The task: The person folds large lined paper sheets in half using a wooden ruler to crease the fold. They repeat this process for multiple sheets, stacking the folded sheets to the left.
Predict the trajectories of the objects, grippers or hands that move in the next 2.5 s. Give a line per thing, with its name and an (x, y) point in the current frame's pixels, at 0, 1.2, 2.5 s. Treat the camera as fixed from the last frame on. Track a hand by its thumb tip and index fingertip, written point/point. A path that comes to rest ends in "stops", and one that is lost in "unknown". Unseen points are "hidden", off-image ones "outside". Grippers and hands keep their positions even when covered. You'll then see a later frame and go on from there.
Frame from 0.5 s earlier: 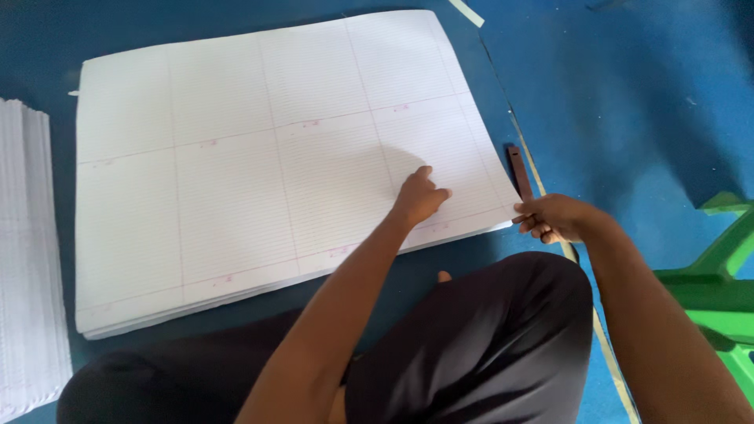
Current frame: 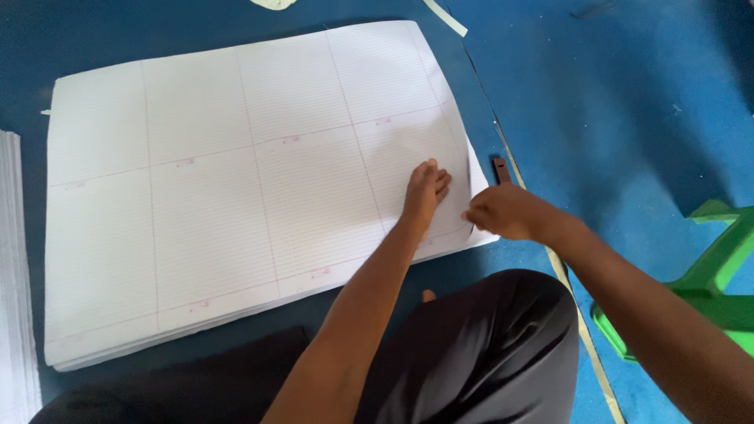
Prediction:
bunch of large lined paper sheets: (262, 177) (267, 163) (269, 162)
left hand: (433, 160)/(433, 162) (414, 101)/(409, 110) (435, 129)/(427, 102)
right hand: (466, 213)/(487, 227) (486, 240)/(494, 237) (484, 238)/(495, 237)

